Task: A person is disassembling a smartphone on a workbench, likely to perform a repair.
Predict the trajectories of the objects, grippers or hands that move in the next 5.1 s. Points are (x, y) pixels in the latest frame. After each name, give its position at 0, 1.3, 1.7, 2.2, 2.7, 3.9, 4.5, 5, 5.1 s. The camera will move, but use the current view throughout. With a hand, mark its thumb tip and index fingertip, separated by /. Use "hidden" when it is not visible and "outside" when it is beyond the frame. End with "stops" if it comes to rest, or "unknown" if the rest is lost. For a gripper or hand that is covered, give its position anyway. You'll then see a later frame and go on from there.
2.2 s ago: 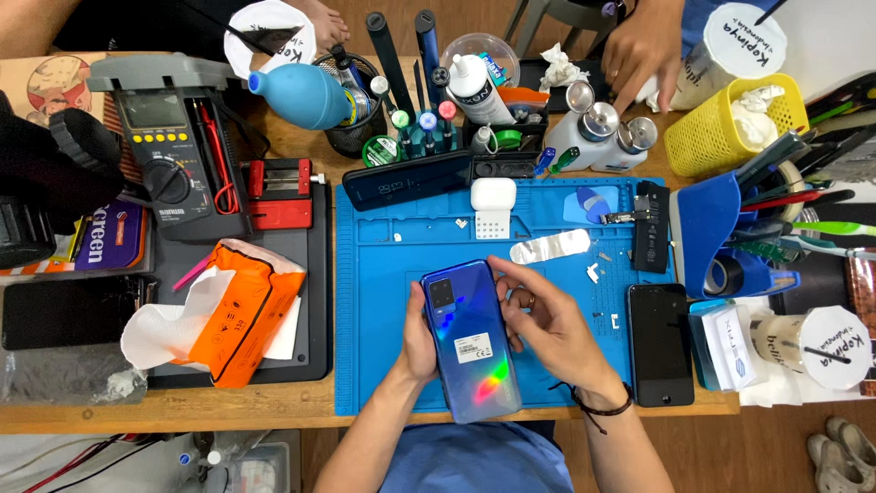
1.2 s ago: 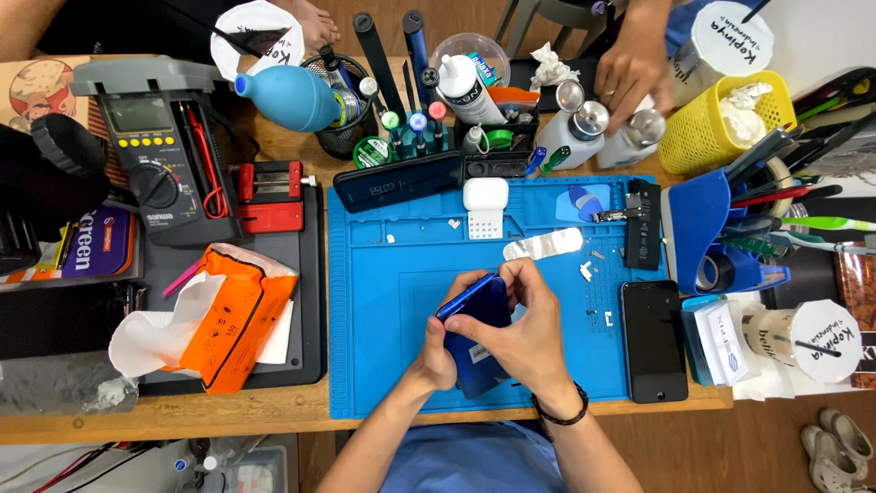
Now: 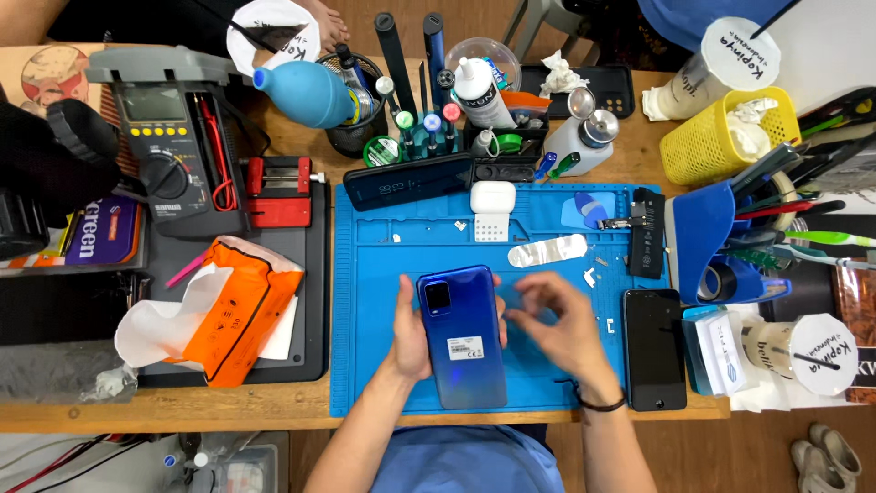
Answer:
blue smartphone: (461, 337) (477, 346) (477, 348) (480, 342) (477, 351) (479, 358) (473, 363) (474, 346) (474, 345)
clear plastic pry card: (531, 310) (560, 303) (559, 302) (552, 294) (555, 304) (555, 305) (551, 312) (543, 296) (541, 295)
left hand: (405, 269)/(505, 277) (459, 283)/(515, 325) (465, 282)/(520, 305) (463, 270)/(525, 308) (466, 275)/(513, 327) (479, 291)/(529, 322) (480, 283)/(516, 330) (453, 260)/(501, 304) (450, 260)/(494, 305)
right hand: (506, 318)/(515, 289) (536, 296)/(526, 304) (535, 294)/(529, 301) (525, 284)/(516, 288) (530, 296)/(518, 300) (529, 303)/(513, 306) (525, 310)/(515, 316) (513, 276)/(504, 281) (509, 280)/(502, 281)

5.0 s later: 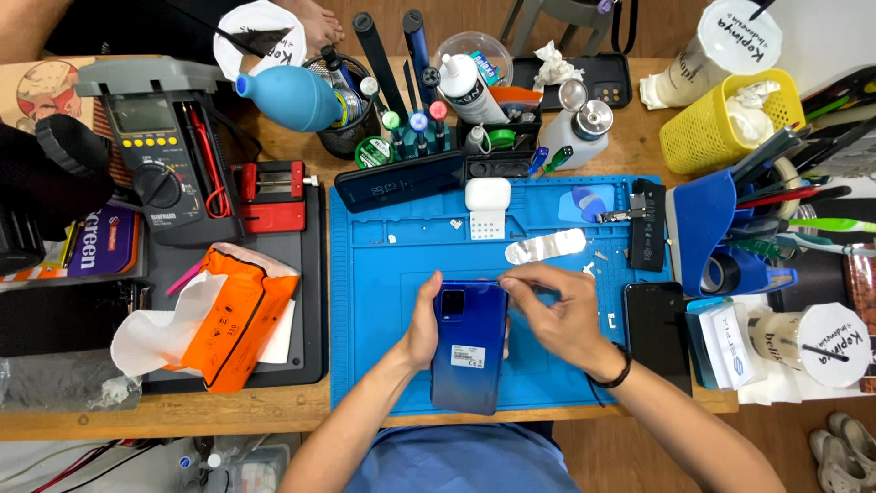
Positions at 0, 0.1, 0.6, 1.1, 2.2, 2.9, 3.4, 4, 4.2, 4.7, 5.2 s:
left hand: (444, 261)/(495, 303) (442, 261)/(487, 305) (450, 269)/(495, 313) (478, 283)/(516, 323) (477, 291)/(520, 310) (466, 276)/(520, 297) (475, 288)/(521, 320) (469, 288)/(501, 295) (467, 286)/(495, 292) (475, 284)/(491, 283) (472, 276)/(477, 271)
right hand: (505, 275)/(496, 281) (502, 279)/(494, 281) (507, 283)/(492, 287) (508, 299)/(501, 310) (516, 296)/(501, 301) (500, 283)/(492, 292) (501, 294)/(491, 305) (497, 285)/(490, 287) (503, 295)/(492, 299) (493, 299)/(493, 303) (492, 301)/(487, 306)

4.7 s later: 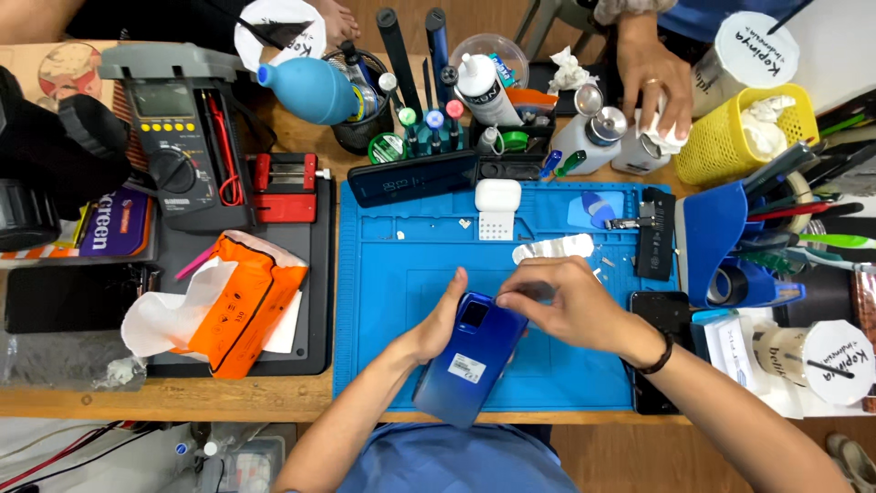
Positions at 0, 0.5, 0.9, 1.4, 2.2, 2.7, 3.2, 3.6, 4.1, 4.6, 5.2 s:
blue smartphone: (469, 359) (468, 361) (469, 360) (451, 294) (405, 292) (402, 301) (403, 294) (404, 298) (397, 294) (444, 321) (424, 319)
clear plastic pry card: (535, 300) (528, 301) (537, 303) (522, 336) (502, 351) (490, 345) (503, 356) (490, 345) (496, 336) (497, 348) (498, 370)
left hand: (482, 283)/(496, 283) (479, 275)/(483, 270) (467, 272)/(510, 295) (361, 387)/(440, 301) (328, 323)/(399, 243) (333, 335)/(399, 258) (334, 316)/(404, 250) (333, 328)/(400, 256) (325, 333)/(384, 237) (389, 361)/(416, 266) (385, 335)/(409, 270)
right hand: (500, 298)/(499, 302) (499, 300)/(493, 305) (512, 316)/(502, 306) (527, 298)/(527, 282) (487, 305)/(486, 308) (486, 297)/(483, 302) (486, 310)/(481, 317) (493, 299)/(488, 304) (483, 305)/(484, 275) (418, 376)/(416, 270) (416, 324)/(433, 273)

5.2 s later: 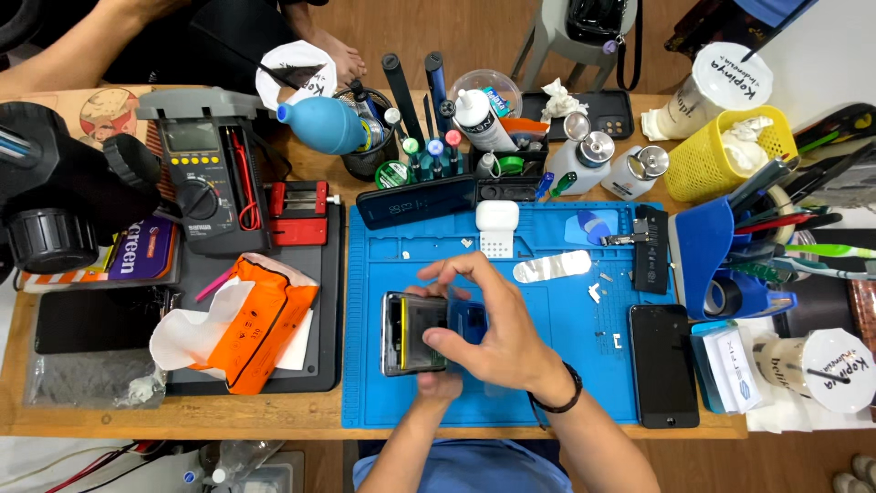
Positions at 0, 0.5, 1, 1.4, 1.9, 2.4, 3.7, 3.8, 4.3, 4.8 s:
blue smartphone: (431, 331) (413, 325) (408, 320) (410, 321) (408, 334) (405, 338) (416, 330) stops
clear plastic pry card: (501, 377) (509, 373) (515, 371) (507, 350) (495, 355) (500, 368) (505, 369) (503, 368) (506, 367) (514, 371)
left hand: (395, 349)/(417, 287) (362, 329)/(388, 278) (356, 327)/(396, 277) (356, 332)/(398, 277) (361, 353)/(394, 294) (356, 354)/(386, 298) (363, 336)/(401, 286) (363, 340)/(400, 289) (369, 333)/(402, 288) (375, 324)/(410, 284)
right hand: (423, 335)/(438, 287) (498, 338)/(493, 326) (492, 328)/(489, 337) (493, 314)/(489, 319) (496, 315)/(493, 312) (488, 318)/(481, 329) (510, 320)/(500, 325) (511, 318)/(500, 323) (508, 317)/(502, 324) (514, 323)/(504, 332)

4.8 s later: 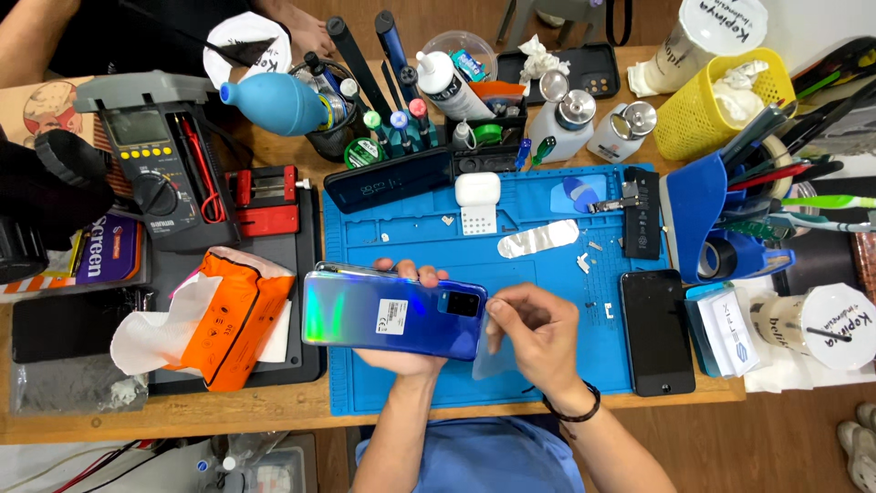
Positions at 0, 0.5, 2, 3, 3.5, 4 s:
blue smartphone: (394, 314) (393, 322) (394, 325) (389, 332) (389, 345) (394, 341)
clear plastic pry card: (494, 349) (486, 347) (492, 342) (501, 307) (498, 302) (535, 290)
left hand: (350, 310)/(383, 266) (346, 321)/(385, 279) (343, 334)/(385, 286) (344, 336)/(376, 292) (365, 339)/(373, 305) (357, 337)/(364, 288)
right hand: (493, 300)/(482, 310) (495, 308)/(489, 312) (486, 296)/(478, 301) (519, 264)/(507, 269) (538, 255)/(531, 254) (482, 309)/(485, 298)

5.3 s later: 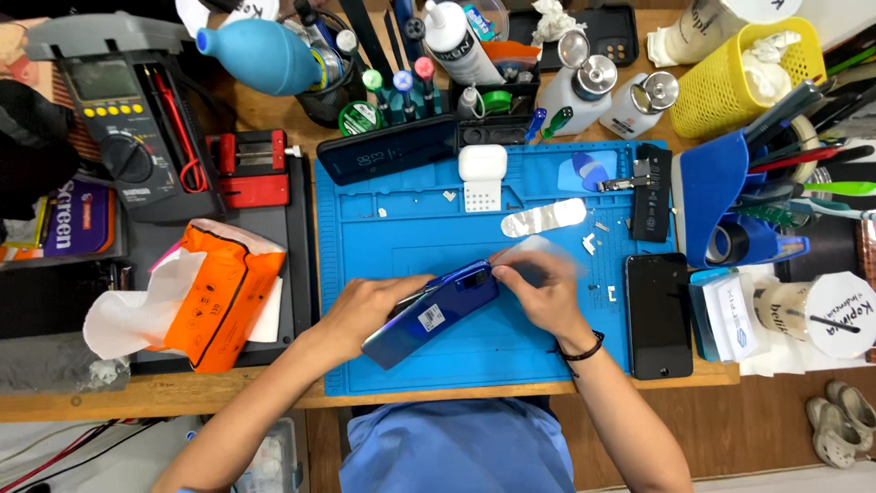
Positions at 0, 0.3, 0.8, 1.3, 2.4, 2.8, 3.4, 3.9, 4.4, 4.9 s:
blue smartphone: (431, 314) (434, 315) (436, 317) (438, 318) (477, 313) (475, 320) (480, 310) (481, 309) (480, 310) (475, 304)
clear plastic pry card: (538, 260) (539, 261) (534, 269) (528, 235) (439, 250) stops
left hand: (424, 318)/(436, 279) (419, 309)/(439, 282) (424, 307)/(443, 289) (412, 305)/(455, 287) (471, 318)/(449, 272) (459, 320)/(459, 280) (448, 320)/(466, 272) (447, 313)/(457, 268) (452, 302)/(471, 273) (454, 295)/(480, 270)
right hand: (493, 265)/(492, 264) (497, 266)/(495, 269) (499, 265)/(497, 267) (508, 272)/(509, 280) (447, 287)/(501, 256) (459, 279)/(471, 239) (466, 263)/(472, 261) (469, 263)/(470, 261) (447, 279)/(464, 254) (442, 281)/(459, 251)

